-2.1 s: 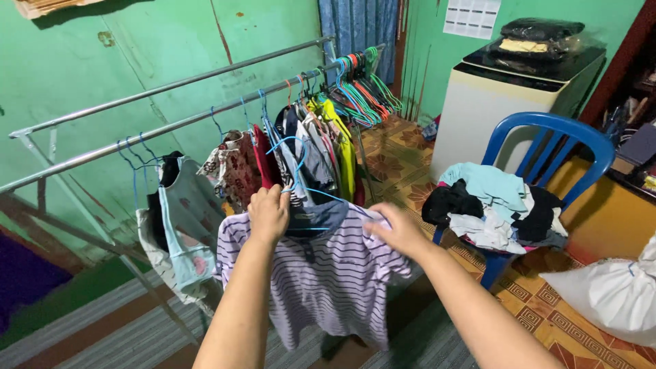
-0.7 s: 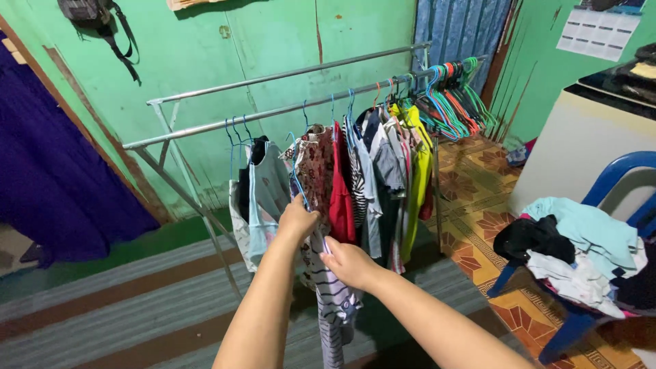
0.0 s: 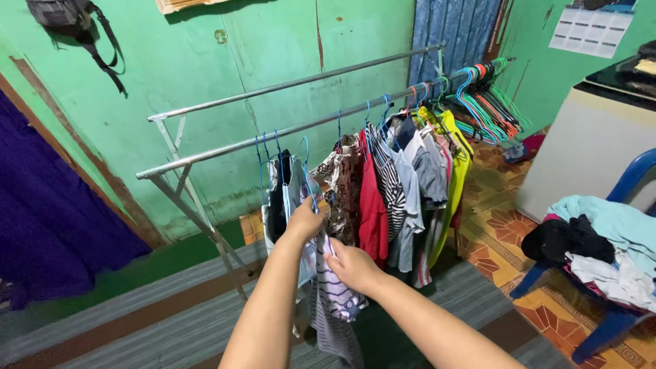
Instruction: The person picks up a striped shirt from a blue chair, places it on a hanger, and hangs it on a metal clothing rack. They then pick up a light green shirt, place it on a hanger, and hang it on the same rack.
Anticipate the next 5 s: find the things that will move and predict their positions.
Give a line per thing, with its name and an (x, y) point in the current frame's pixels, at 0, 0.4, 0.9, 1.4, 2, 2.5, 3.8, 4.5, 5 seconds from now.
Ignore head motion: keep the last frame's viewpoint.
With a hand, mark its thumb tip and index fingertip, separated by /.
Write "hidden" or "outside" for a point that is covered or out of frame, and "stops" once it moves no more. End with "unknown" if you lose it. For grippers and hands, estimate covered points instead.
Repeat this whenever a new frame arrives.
lilac striped shirt: (333, 292) (323, 263) (330, 249) (332, 242) (353, 232) (353, 232) hidden hidden hidden
blue clothes hanger: (309, 184) (307, 162) (305, 165) (302, 164) (307, 155) (307, 155) hidden hidden hidden
left hand: (326, 215)/(313, 198) (323, 188)/(314, 172) (319, 186)/(306, 174) (322, 190)/(304, 177) (358, 175)/(345, 153) (488, 175)/(479, 142) outside outside outside
right hand: (329, 259)/(327, 244) (324, 224)/(324, 213) (318, 217)/(320, 206) (330, 229)/(332, 216) (380, 207)/(381, 188) (524, 206)/(536, 178) outside outside outside

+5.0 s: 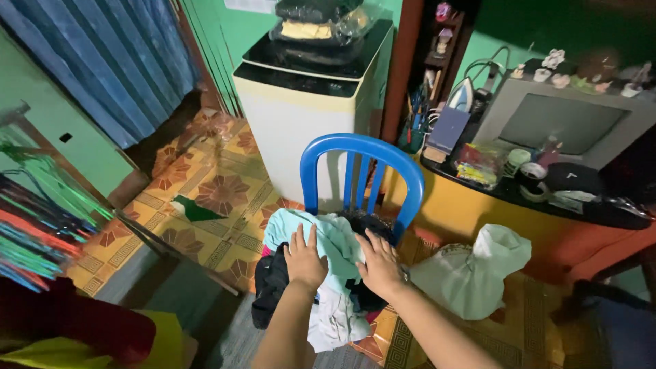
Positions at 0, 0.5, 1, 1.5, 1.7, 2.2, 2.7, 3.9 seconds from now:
light green shirt: (326, 241) (326, 241) (304, 244) (325, 240) (332, 228) (350, 252) (344, 247) (355, 216)
left hand: (325, 258)/(313, 226) (311, 283)/(308, 250) (306, 287)/(303, 252) (311, 234)/(311, 227) (313, 216)/(317, 211) (341, 217)/(333, 211) (320, 208)/(325, 215) (319, 209)/(304, 204)
right hand: (358, 265)/(358, 237) (338, 288)/(334, 254) (331, 265)/(333, 258) (348, 216)/(346, 217) (344, 212)/(350, 189) (343, 204)/(345, 190) (355, 197)/(352, 191) (398, 137)/(400, 126)

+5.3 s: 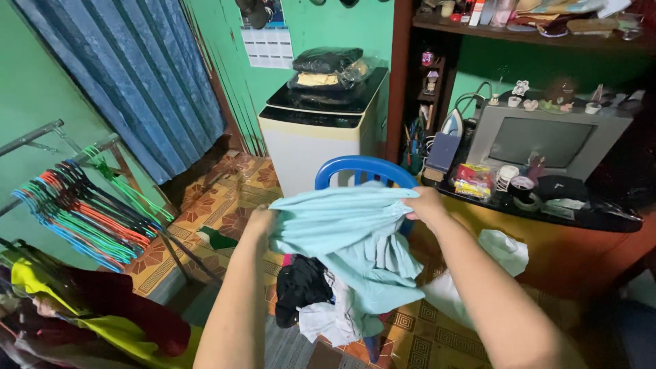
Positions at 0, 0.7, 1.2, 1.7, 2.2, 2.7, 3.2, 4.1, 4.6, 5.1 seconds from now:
light green shirt: (351, 234) (359, 244) (348, 245) (344, 248) (346, 228) (340, 234) (352, 237) (385, 235) (372, 241) (347, 261)
left hand: (291, 228)/(282, 212) (323, 215)/(322, 216) (324, 198)/(331, 206) (292, 217)/(284, 226) (303, 209)/(311, 209) (320, 190)/(319, 201) (306, 224)/(294, 222) (339, 241)/(340, 237) (361, 198)/(358, 199) (346, 175)/(345, 180)
right hand: (403, 199)/(412, 190) (383, 196)/(390, 190) (363, 224)/(368, 220) (371, 206)/(374, 209) (385, 202)/(393, 202) (359, 227)/(353, 217) (377, 193)/(373, 188) (406, 166)/(404, 160) (383, 167)/(379, 162) (356, 212)/(356, 214)

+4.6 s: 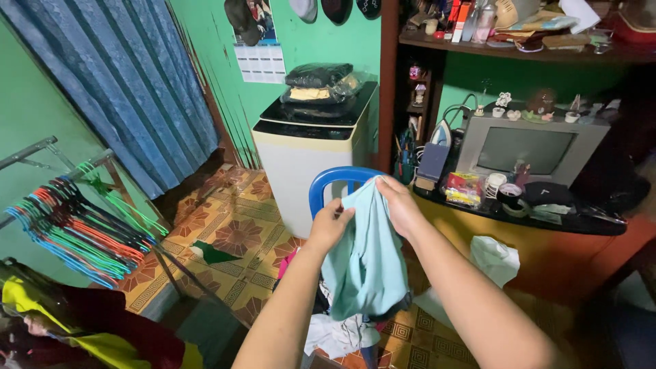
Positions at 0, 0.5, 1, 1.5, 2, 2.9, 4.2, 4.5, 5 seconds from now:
light green shirt: (364, 254) (339, 275) (344, 266) (338, 256) (329, 264) (329, 268) (201, 345) outside (179, 367)
left hand: (353, 210)/(349, 211) (337, 188)/(336, 193) (321, 238)/(312, 235) (325, 198)/(320, 196) (285, 240)/(277, 241) (316, 237)/(305, 230) (146, 288)/(167, 288) (154, 299)/(167, 299) (133, 303)/(145, 304)
right hand: (373, 179)/(369, 174) (348, 225)/(347, 226) (349, 199)/(346, 201) (348, 217)/(347, 218) (348, 189)/(346, 189) (322, 193)/(322, 192) (214, 239)/(218, 242) (190, 314)/(184, 299) (164, 298)/(171, 266)

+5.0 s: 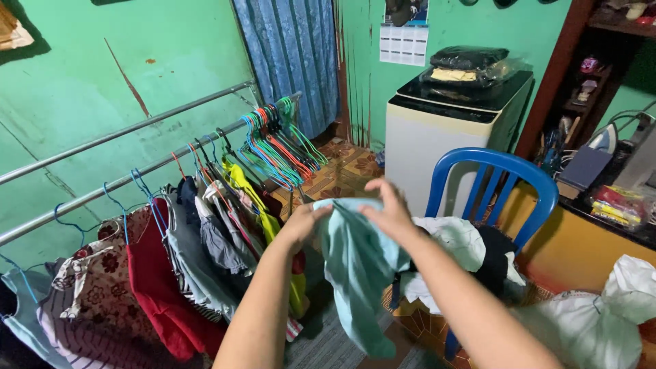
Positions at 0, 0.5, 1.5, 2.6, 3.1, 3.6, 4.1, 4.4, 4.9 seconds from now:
light green shirt: (357, 264) (349, 285) (338, 279) (341, 274) (335, 276) (341, 268) (346, 262) (332, 268) (343, 260)
left hand: (330, 208)/(331, 214) (342, 255)/(334, 245) (347, 236)/(314, 220) (316, 208)/(328, 208) (342, 235)/(329, 218) (320, 213)/(331, 216) (299, 192)/(309, 205) (320, 187)/(317, 204) (316, 199)/(314, 206)
right hand: (359, 208)/(366, 187) (354, 201)/(350, 198) (347, 215)/(346, 218) (357, 220)/(363, 218) (359, 211)/(354, 213) (359, 212)/(358, 219) (393, 190)/(400, 186) (370, 209)/(365, 209) (357, 207)/(352, 203)

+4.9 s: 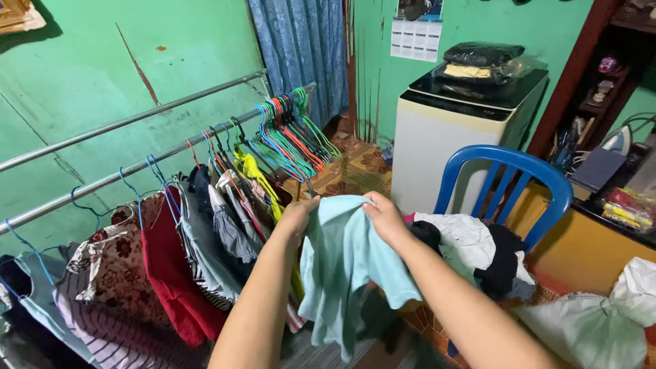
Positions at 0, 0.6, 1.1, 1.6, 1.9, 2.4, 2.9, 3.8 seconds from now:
light green shirt: (346, 261) (364, 265) (345, 262) (355, 277) (364, 280) (343, 270) (338, 293) (339, 247)
left hand: (320, 198)/(318, 206) (341, 200)/(338, 198) (354, 180)/(343, 177) (353, 203)/(354, 186) (332, 196)/(325, 189) (344, 205)/(341, 197) (330, 228)/(330, 213) (309, 205)/(306, 207)
right hand: (363, 208)/(357, 203) (359, 188)/(352, 187) (365, 230)/(371, 208) (360, 234)/(359, 217) (379, 253)/(380, 227) (349, 231)/(352, 193) (345, 221)/(343, 220) (365, 192)/(366, 194)

